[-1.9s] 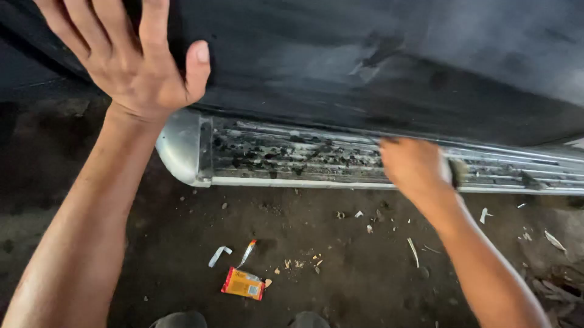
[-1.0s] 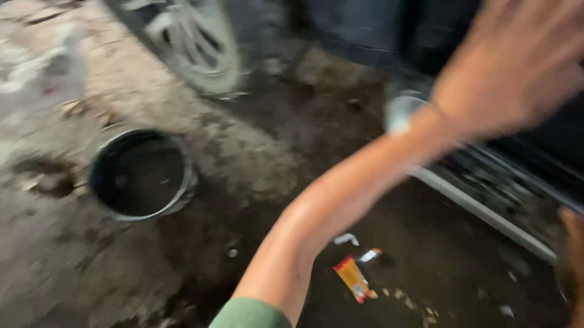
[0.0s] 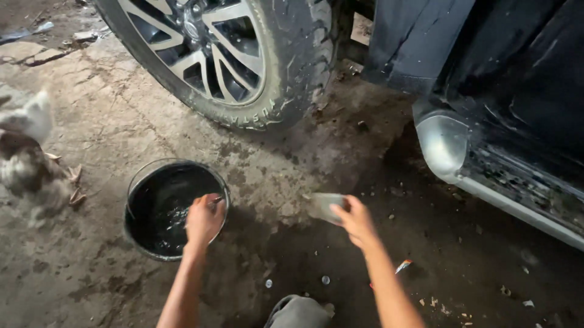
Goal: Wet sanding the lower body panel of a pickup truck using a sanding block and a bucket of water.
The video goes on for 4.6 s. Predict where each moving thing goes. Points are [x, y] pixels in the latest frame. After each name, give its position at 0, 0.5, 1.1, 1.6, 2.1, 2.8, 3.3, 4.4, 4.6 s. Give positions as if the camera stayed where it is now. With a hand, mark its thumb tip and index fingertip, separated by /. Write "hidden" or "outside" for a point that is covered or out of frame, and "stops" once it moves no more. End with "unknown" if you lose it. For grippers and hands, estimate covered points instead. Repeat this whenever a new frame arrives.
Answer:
grey-green sandpaper sheet: [327, 207] [277, 211] [380, 235] [457, 253] [490, 274] outside hidden outside outside
left hand: [217, 206]/[210, 201] [186, 208]/[186, 211] [384, 211]/[383, 209] [554, 201]/[582, 191] outside outside outside outside outside
right hand: [333, 208]/[335, 202] [279, 212]/[281, 210] [344, 200]/[347, 195] [461, 262]/[462, 259] [488, 283]/[485, 276] outside outside outside outside

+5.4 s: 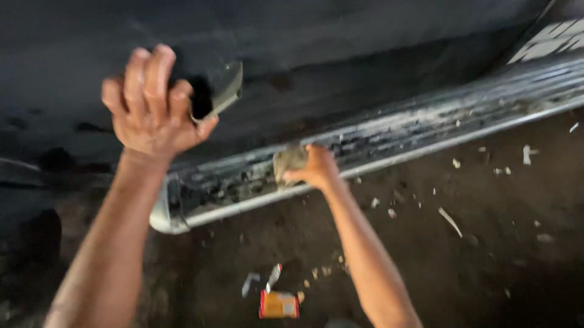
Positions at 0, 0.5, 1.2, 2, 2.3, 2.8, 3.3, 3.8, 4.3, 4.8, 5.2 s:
grey-green sandpaper sheet: [218, 94] [212, 94] [214, 96] [219, 89] [222, 87] [225, 79] [226, 81] [226, 83] [227, 84] [233, 82] [234, 82]
dark brown sanding pad: [289, 164] [327, 159] [317, 162] [341, 118] [338, 110] [338, 105] [337, 105] [342, 111] [345, 107] [311, 124] [315, 117]
left hand: [214, 111]/[182, 84] [214, 107]/[173, 88] [212, 101]/[178, 94] [203, 95]/[179, 82] [202, 87]/[182, 77] [207, 93]/[184, 78] [209, 96]/[181, 81] [202, 94]/[179, 84] [199, 96]/[177, 81] [197, 93]/[180, 81] [204, 92]/[181, 79]
right hand: [285, 179]/[308, 155] [340, 165]/[339, 158] [315, 179]/[323, 162] [358, 124]/[341, 108] [354, 118]/[343, 109] [354, 113]/[349, 108] [352, 114]/[347, 109] [360, 113]/[348, 104] [365, 114]/[356, 103] [332, 130]/[321, 116] [332, 132]/[314, 113]

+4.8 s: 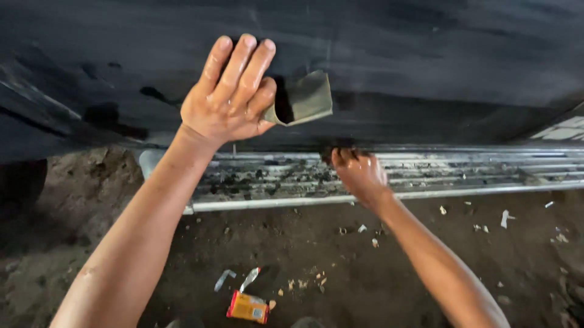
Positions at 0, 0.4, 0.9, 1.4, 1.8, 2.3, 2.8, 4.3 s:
grey-green sandpaper sheet: [302, 100] [305, 100] [300, 99] [300, 91] [293, 92] [291, 89] [290, 89] [300, 94]
dark brown sanding pad: [332, 156] [338, 151] [361, 152] [376, 141] [374, 141] [373, 140] [385, 143] [359, 146]
left hand: [270, 98]/[255, 82] [276, 100]/[258, 81] [266, 93]/[252, 83] [271, 97]/[255, 78] [263, 88]/[248, 76] [269, 98]/[251, 76] [255, 87]/[241, 77] [264, 88]/[253, 72]
right hand: [348, 167]/[341, 151] [348, 169]/[337, 147] [373, 168]/[364, 149] [389, 157]/[382, 142] [389, 155]/[380, 143] [388, 152]/[383, 143] [395, 156]/[386, 140] [374, 160]/[368, 145]

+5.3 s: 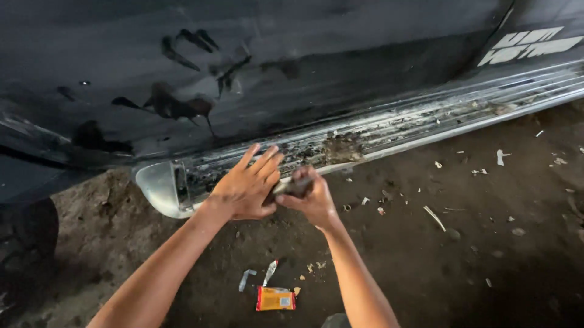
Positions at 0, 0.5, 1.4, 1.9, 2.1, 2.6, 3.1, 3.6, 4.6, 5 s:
grey-green sandpaper sheet: [290, 189] [335, 166] [334, 136] [371, 138] [378, 147] [352, 156] [338, 157] [311, 144] [300, 146] [321, 141]
left hand: [277, 205]/[275, 167] [174, 119]/[166, 70] [167, 117]/[159, 71] [166, 117]/[159, 71] [167, 118]/[157, 72] [166, 118]/[156, 72] [169, 119]/[163, 75] [174, 116]/[168, 71] [170, 115]/[161, 68] [169, 115]/[161, 68]
right hand: [281, 199]/[294, 175] [327, 171]/[331, 158] [327, 127]/[343, 126] [379, 138]/[371, 135] [380, 152]/[374, 136] [355, 164]/[360, 166] [340, 149]/[339, 146] [302, 138]/[320, 136] [288, 147]/[305, 143] [307, 141]/[325, 137]

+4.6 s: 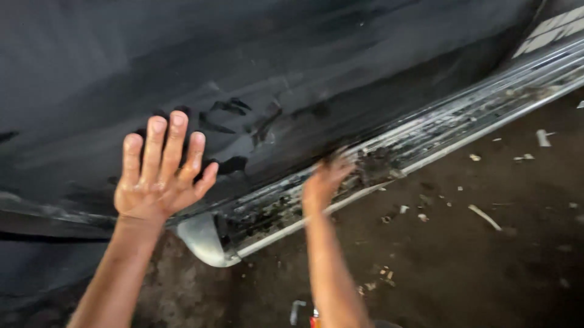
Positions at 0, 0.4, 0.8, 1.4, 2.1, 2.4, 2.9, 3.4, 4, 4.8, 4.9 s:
grey-green sandpaper sheet: [332, 159] [352, 149] [363, 155] [329, 177] [330, 157] [358, 140] [286, 174] [303, 171] [372, 140] [273, 185] [303, 180]
left hand: [211, 167]/[197, 130] [210, 166]/[197, 130] [210, 171]/[197, 134] [211, 166]/[197, 127] [213, 164]/[201, 126] [210, 164]/[198, 125] [217, 160]/[204, 120] [217, 159]/[204, 121] [216, 159]/[203, 120] [220, 163]/[209, 125] [220, 162]/[210, 125]
right hand: [321, 161]/[336, 154] [338, 153]/[356, 143] [352, 153]/[368, 144] [329, 178]/[330, 166] [333, 152]/[351, 144] [357, 138]/[369, 138] [291, 172]/[313, 158] [303, 171]/[328, 152] [353, 152]/[379, 130] [281, 183]/[309, 167] [297, 179]/[323, 160]

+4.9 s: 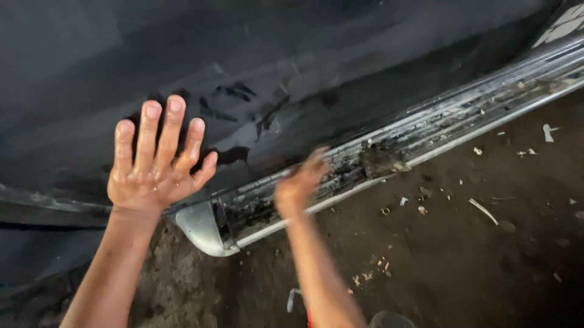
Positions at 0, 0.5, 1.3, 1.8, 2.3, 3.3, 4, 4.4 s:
grey-green sandpaper sheet: [301, 169] [351, 144] [329, 160] [266, 186] [223, 228] [348, 144] [348, 145] [403, 136]
right hand: [295, 168]/[323, 148] [337, 143]/[367, 127] [319, 169]/[366, 129] [258, 195]/[311, 159] [220, 232]/[252, 189] [360, 135]/[375, 128] [339, 153]/[369, 124] [390, 147]/[421, 113]

